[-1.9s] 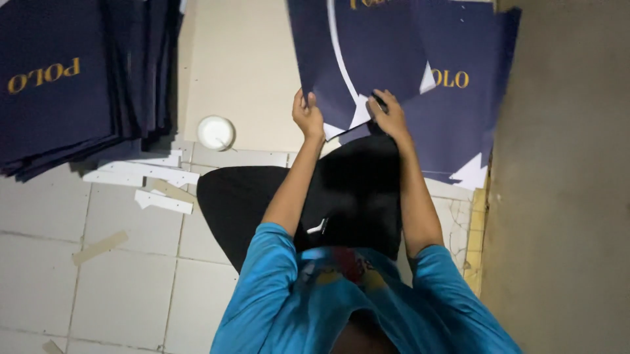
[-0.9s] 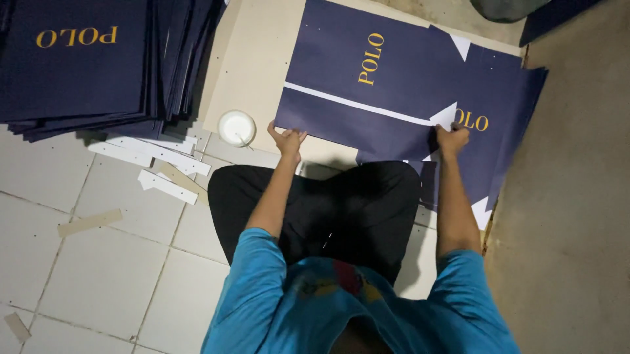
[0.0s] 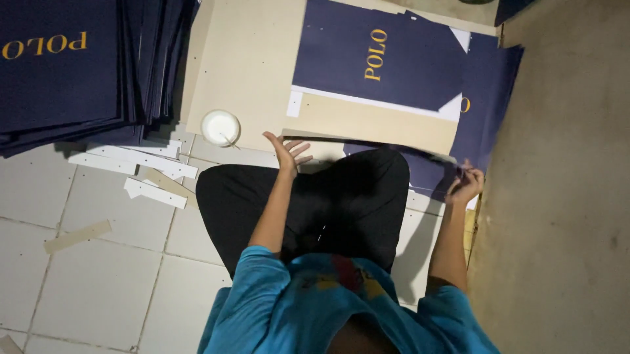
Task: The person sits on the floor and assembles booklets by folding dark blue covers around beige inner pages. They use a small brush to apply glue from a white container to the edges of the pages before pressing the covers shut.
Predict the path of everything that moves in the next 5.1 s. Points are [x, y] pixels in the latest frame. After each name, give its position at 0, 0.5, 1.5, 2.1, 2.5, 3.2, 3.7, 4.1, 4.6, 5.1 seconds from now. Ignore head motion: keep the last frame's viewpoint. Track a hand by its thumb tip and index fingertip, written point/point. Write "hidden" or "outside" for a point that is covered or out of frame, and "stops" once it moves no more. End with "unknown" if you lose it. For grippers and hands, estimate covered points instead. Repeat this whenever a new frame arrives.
dark blue POLO cover with beige inside: [376, 93] [366, 93] [343, 60] [328, 73] [336, 75] [346, 75] [338, 73] [339, 70] [333, 74] [332, 77]
small glue brush: [226, 139] [226, 139] [226, 139] [226, 139] [229, 134] [215, 119] [231, 116] [222, 116] [220, 114] [232, 113]
left hand: [264, 129]/[290, 133] [293, 131]/[278, 122] [295, 138]/[290, 142] [291, 143]/[292, 148] [300, 150]/[298, 150] [309, 157]/[311, 156] [305, 151]/[305, 152] [306, 152]/[304, 151] [281, 146]/[272, 151] [269, 145]/[257, 147]
right hand: [466, 168]/[471, 172] [417, 141]/[434, 138] [415, 142]/[428, 134] [249, 154]/[241, 136] [229, 132]/[226, 130] [212, 104]/[211, 97] [234, 108]/[230, 102] [224, 108]/[218, 104] [227, 103]/[222, 99] [242, 100]/[238, 93]

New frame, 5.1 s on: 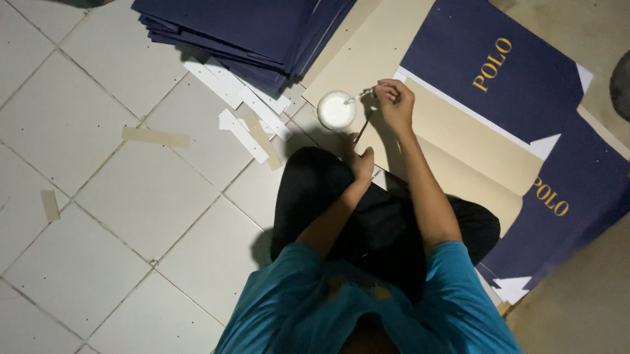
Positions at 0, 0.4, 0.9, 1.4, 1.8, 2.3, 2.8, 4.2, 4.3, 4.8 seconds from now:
dark blue POLO cover with beige inside: [470, 111] [477, 114] [482, 135] [483, 145] [483, 142] [491, 138] [484, 135] [476, 132] stops
small glue brush: [361, 95] [419, 101] [468, 130] [471, 128] [441, 122] [423, 109] [415, 110] [418, 110] [421, 110] [432, 115]
left hand: [367, 140]/[352, 135] [378, 126]/[366, 124] [381, 168]/[375, 140] [383, 168]/[375, 141] [386, 173]/[378, 143] [399, 173]/[389, 157] [392, 175]/[392, 145] [385, 170]/[378, 146] [383, 164]/[380, 148] [378, 158]/[382, 149]
right hand: [376, 88]/[378, 81] [443, 99]/[443, 97] [491, 134]/[489, 133] [497, 138]/[496, 137] [461, 125]/[464, 124] [437, 109]/[439, 108] [431, 109]/[433, 108] [433, 111]/[435, 111] [435, 112]/[437, 112] [447, 117]/[449, 116]

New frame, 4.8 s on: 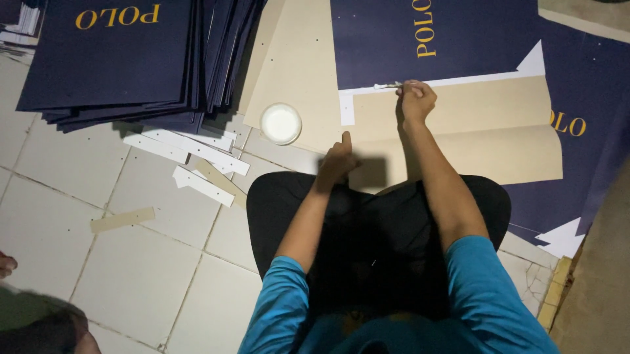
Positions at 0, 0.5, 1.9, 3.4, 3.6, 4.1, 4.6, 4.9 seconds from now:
dark blue POLO cover with beige inside: [441, 84] [441, 84] [443, 85] [446, 85] [446, 85] [431, 95] stops
small glue brush: [390, 86] [358, 90] [365, 92] [377, 88] [388, 90] [407, 86] [387, 90] [396, 92]
left hand: [350, 151]/[350, 140] [353, 155]/[351, 146] [368, 167]/[354, 146] [371, 168]/[357, 149] [367, 168]/[353, 143] [337, 162]/[325, 147] [333, 164]/[326, 152] [332, 164]/[326, 153]
right hand: [405, 81]/[407, 79] [371, 85]/[372, 82] [381, 88]/[382, 84] [391, 85]/[394, 81] [399, 86]/[401, 83] [424, 79]/[428, 77] [403, 87]/[405, 84] [411, 89]/[414, 84]

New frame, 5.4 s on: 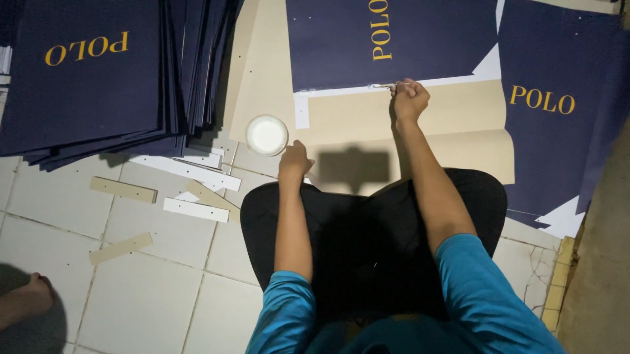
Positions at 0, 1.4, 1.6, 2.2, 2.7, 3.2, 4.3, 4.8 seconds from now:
dark blue POLO cover with beige inside: [397, 86] [421, 80] [422, 78] [421, 76] [420, 80] [421, 78] [417, 85] [419, 84]
small glue brush: [385, 86] [348, 91] [340, 91] [373, 82] [355, 92] [343, 96] [357, 93] [370, 88]
left hand: [312, 161]/[297, 150] [349, 170]/[338, 150] [351, 168]/[342, 154] [351, 169]/[343, 159] [350, 168]/[343, 161] [348, 170]/[342, 162] [343, 171]/[330, 154] [344, 169]/[330, 151]
right hand: [399, 83]/[403, 78] [362, 82]/[364, 77] [353, 83]/[355, 79] [383, 78]/[384, 73] [365, 86]/[365, 81] [357, 90]/[357, 85] [373, 86]/[372, 80] [383, 82]/[382, 76]

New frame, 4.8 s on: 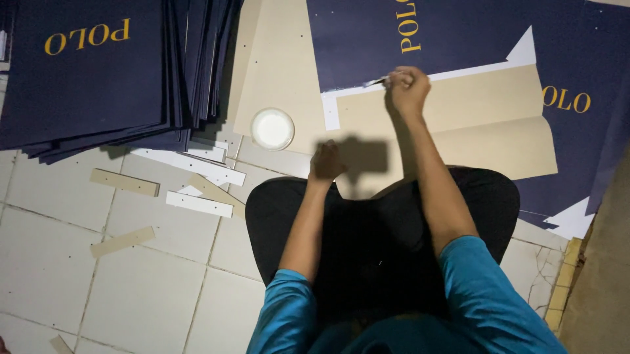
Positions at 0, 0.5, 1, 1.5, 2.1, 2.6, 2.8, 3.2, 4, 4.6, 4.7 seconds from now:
dark blue POLO cover with beige inside: [428, 79] [426, 78] [424, 78] [413, 81] [405, 83] [396, 85] [391, 83] [383, 83] stops
small glue brush: [378, 82] [389, 78] [402, 76] [401, 77] [401, 77] [397, 82] [382, 80] [399, 77] [367, 87] [355, 89] [364, 86]
left hand: [348, 165]/[334, 146] [346, 155]/[328, 130] [342, 156]/[327, 124] [328, 156]/[312, 127] [325, 161]/[304, 134] [320, 164]/[296, 137] [318, 167]/[294, 142] [311, 167]/[289, 145] [307, 169]/[301, 163] stops
right hand: [392, 76]/[391, 69] [402, 75]/[398, 68] [414, 73]/[414, 66] [410, 72]/[411, 68] [412, 73]/[413, 68] [409, 78]/[407, 72] [397, 75]/[398, 69] [411, 73]/[410, 67] [385, 81]/[383, 74] [369, 85]/[370, 78] [379, 83]/[378, 77]

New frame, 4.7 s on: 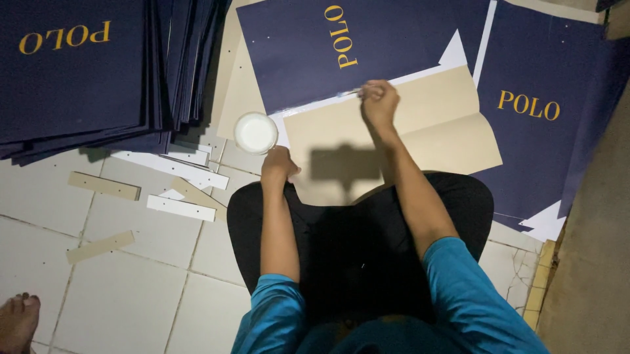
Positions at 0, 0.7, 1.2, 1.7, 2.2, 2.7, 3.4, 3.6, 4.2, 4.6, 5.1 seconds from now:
small glue brush: [352, 91] [395, 83] [380, 83] [255, 123] [254, 124] [270, 118] [347, 75] [393, 73] [401, 72] [398, 71] [395, 71]
left hand: [296, 171]/[288, 164] [298, 173]/[289, 166] [295, 168]/[284, 158] [311, 172]/[297, 160] [315, 168]/[301, 158] [335, 186]/[324, 167] [350, 197]/[336, 163] [360, 182]/[342, 156] [366, 174]/[366, 142] stops
right hand: [367, 88]/[366, 82] [404, 81]/[406, 76] [390, 80]/[393, 75] [260, 118]/[257, 113] [257, 122]/[251, 118] [281, 103]/[282, 96] [362, 60]/[364, 58] [411, 55]/[413, 58] [413, 63]/[412, 61] [406, 62]/[404, 62] [407, 60]/[405, 60]

